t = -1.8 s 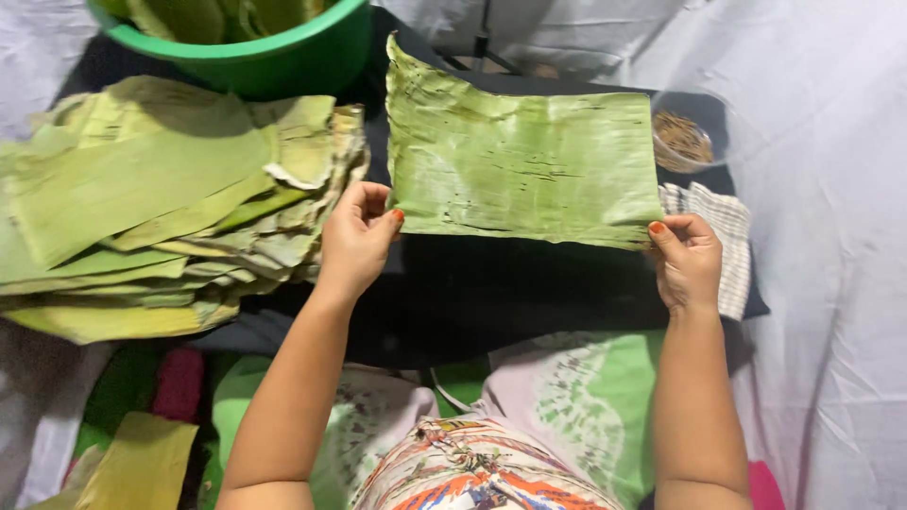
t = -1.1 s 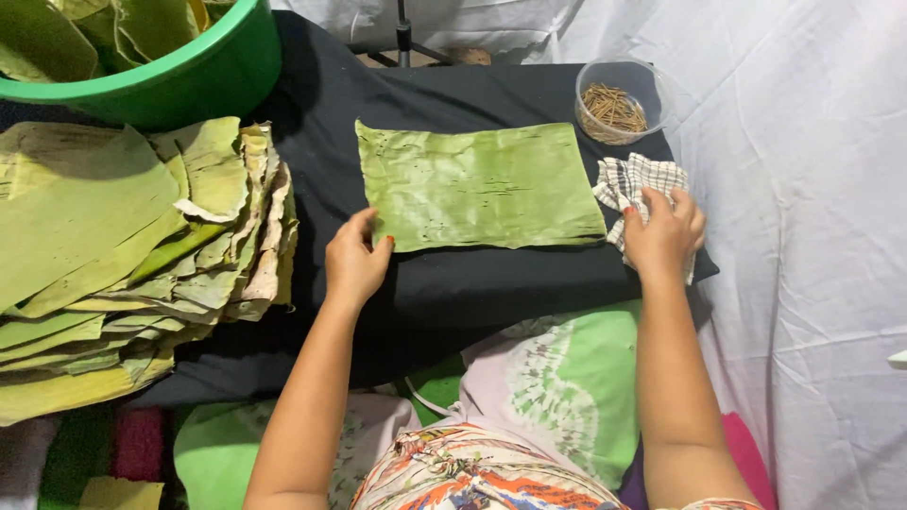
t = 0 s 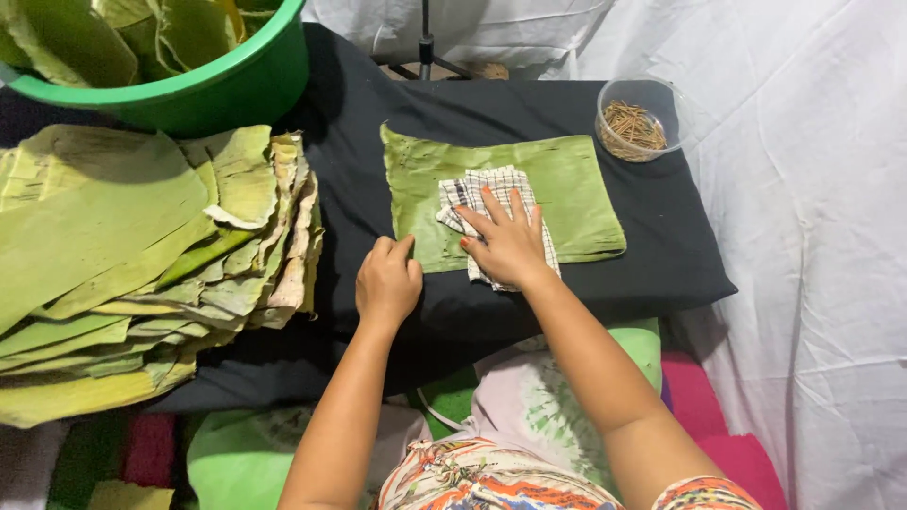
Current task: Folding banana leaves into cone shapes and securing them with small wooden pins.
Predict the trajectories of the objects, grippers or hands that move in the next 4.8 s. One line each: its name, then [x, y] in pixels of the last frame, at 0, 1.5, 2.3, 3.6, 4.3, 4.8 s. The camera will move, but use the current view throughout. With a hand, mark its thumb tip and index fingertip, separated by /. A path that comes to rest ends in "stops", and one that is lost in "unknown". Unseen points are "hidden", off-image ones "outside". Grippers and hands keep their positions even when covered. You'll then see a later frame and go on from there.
white checkered cloth: [496, 221] [540, 170] [505, 162] [559, 207] [540, 221] [540, 221]
left hand: [407, 264]/[412, 242] [406, 260]/[410, 233] [408, 258]/[410, 235] [403, 260]/[407, 236] [401, 261]/[406, 238] [517, 255]/[525, 231]
right hand: [464, 241]/[461, 214] [522, 186]/[520, 160] [486, 172]/[488, 142] [554, 217]/[555, 194] [609, 210]/[615, 191] [598, 233]/[601, 210]

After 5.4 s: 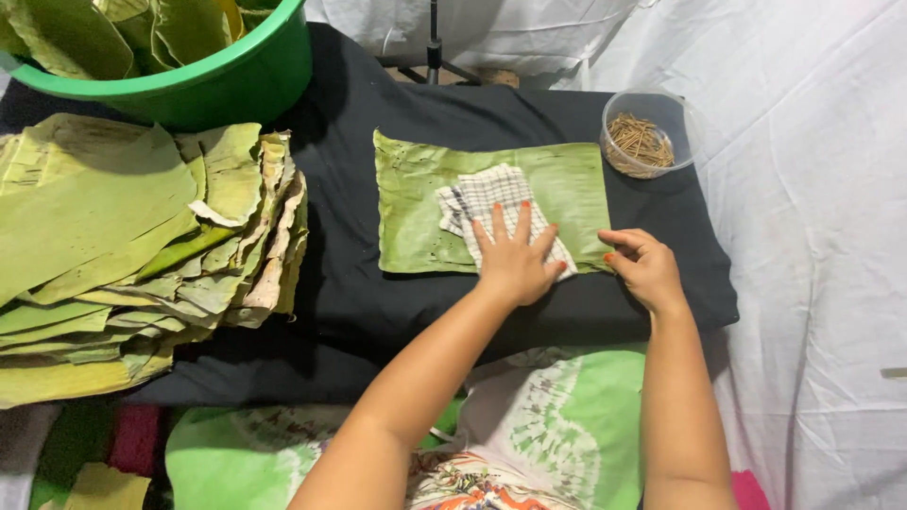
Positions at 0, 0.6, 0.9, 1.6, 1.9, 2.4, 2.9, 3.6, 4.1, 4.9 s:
white checkered cloth: [502, 220] [393, 220] [525, 236] [445, 188] [401, 180] [512, 237] [445, 235] [503, 235] [452, 189] [489, 232]
left hand: [563, 262]/[551, 231] [443, 225]/[430, 217] [576, 270]/[573, 233] [490, 202]/[477, 178] [420, 174]/[420, 162] [556, 269]/[543, 230] [489, 259]/[474, 221] [537, 249]/[528, 211] [494, 212]/[475, 179] [526, 261]/[513, 228]

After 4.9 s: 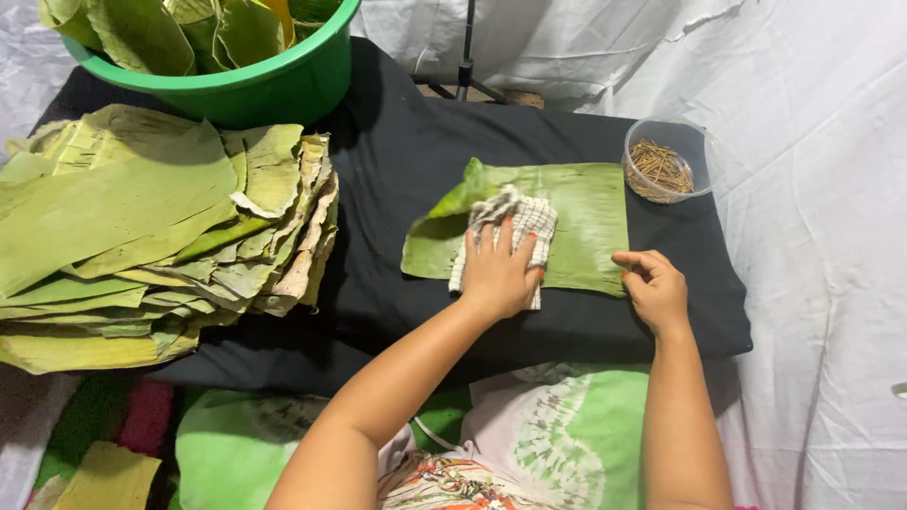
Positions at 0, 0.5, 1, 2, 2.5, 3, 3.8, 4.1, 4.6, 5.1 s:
green rectangular banana leaf: [517, 227] [517, 227] [517, 227] [518, 227] [540, 230] [533, 250] [520, 222] stops
white checkered cloth: [507, 241] [428, 221] [384, 206] [366, 207] [366, 207] [366, 207] [381, 193] [377, 199] [510, 239] [475, 215]
left hand: [540, 273]/[529, 240] [467, 253]/[452, 220] [388, 218]/[387, 192] [411, 256]/[420, 252] [404, 222]/[414, 215] [415, 173]/[421, 170] [400, 214]/[392, 189] [377, 220]/[377, 208] [536, 265]/[525, 231] [521, 247]/[510, 216]
right hand: [626, 279]/[616, 258] [622, 280]/[612, 260] [631, 281]/[619, 261] [638, 286]/[628, 272] [679, 259]/[677, 261] [672, 201]/[679, 195] [623, 237]/[621, 221] [621, 237]/[618, 226] stops

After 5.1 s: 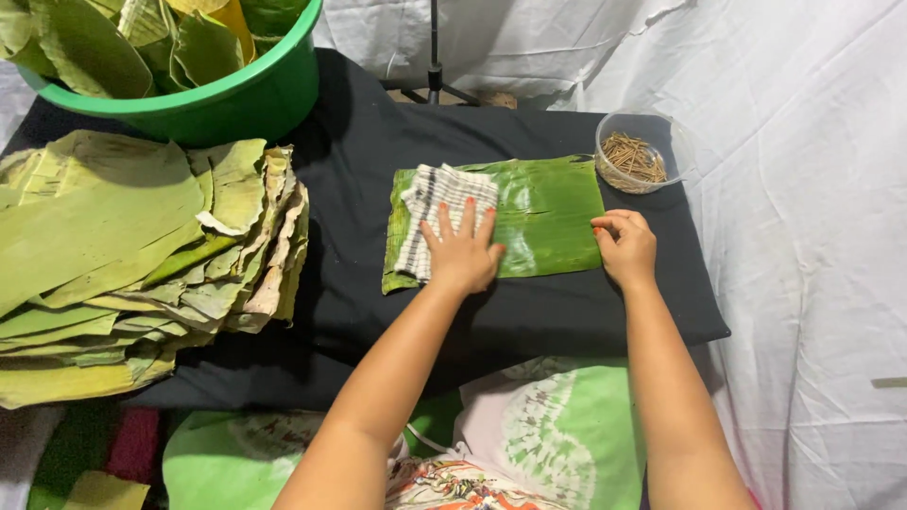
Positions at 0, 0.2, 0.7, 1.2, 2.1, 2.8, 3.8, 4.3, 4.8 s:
white checkered cloth: [445, 218] [408, 217] [499, 241] [476, 202] [490, 234] [411, 232] [496, 251] [554, 228] [498, 216]
left hand: [500, 246]/[489, 216] [447, 237]/[445, 207] [546, 240]/[532, 203] [524, 219]/[508, 191] [522, 242]/[498, 219] [445, 245]/[420, 217] [415, 250]/[403, 221] stops
right hand: [597, 232]/[593, 222] [598, 232]/[593, 222] [599, 231]/[592, 219] [597, 234]/[592, 224] [600, 233]/[593, 223] [598, 232]/[593, 222] [507, 235]/[515, 220] [541, 237]/[538, 217] [527, 213]/[507, 203]

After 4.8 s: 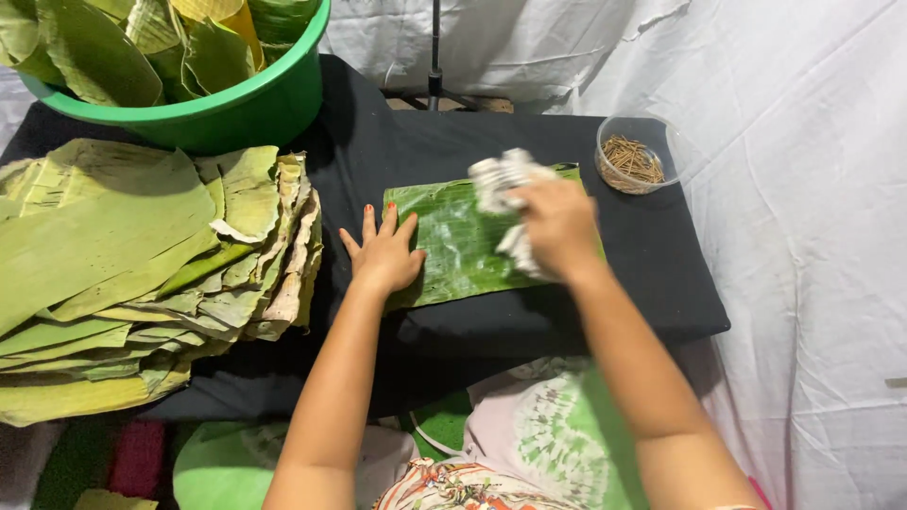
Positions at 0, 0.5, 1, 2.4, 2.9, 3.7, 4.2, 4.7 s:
white checkered cloth: [516, 205] [494, 192] [550, 176] [475, 240] [578, 229] [670, 264] [677, 268] [677, 268]
left hand: [420, 250]/[411, 220] [429, 236]/[412, 209] [432, 236]/[407, 207] [421, 238]/[403, 204] [426, 233]/[403, 204] [387, 304]/[400, 277] [379, 298]/[388, 281] [359, 247]/[374, 237]
right hand: [533, 206]/[513, 196] [478, 206]/[473, 184] [550, 172]/[546, 162] [448, 256]/[445, 227] [580, 236]/[568, 222] [621, 254]/[612, 227] [610, 264]/[604, 247] [631, 228]/[628, 233]

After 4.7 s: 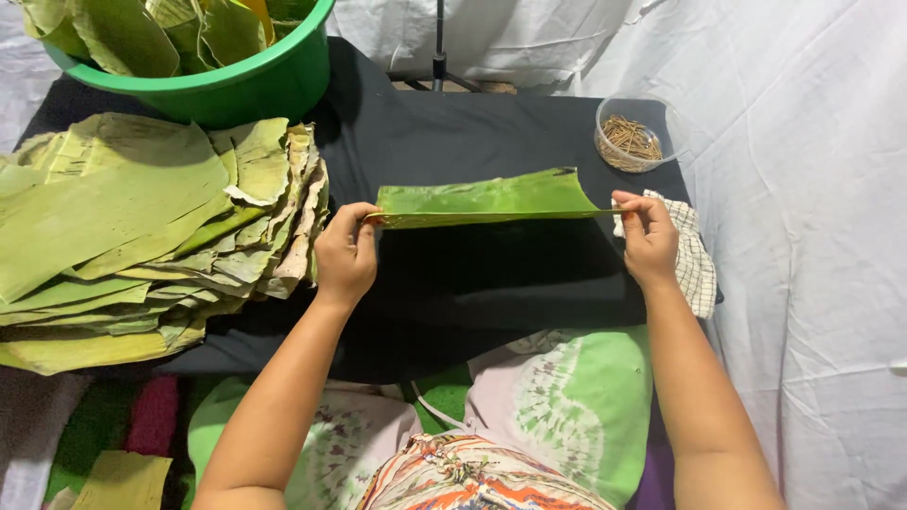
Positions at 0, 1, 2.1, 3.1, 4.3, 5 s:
green rectangular banana leaf: [489, 200] [500, 220] [491, 227] [506, 233] [517, 220] [507, 193]
left hand: [367, 222]/[382, 213] [403, 198]/[377, 179] [431, 235]/[392, 212] [433, 231]/[462, 184] [463, 279]/[475, 270] [429, 192]/[422, 180]
right hand: [624, 207]/[622, 211] [602, 179]/[599, 174] [583, 209]/[575, 202] [561, 169]/[542, 186] [526, 201]/[531, 185] [536, 206]/[541, 175]

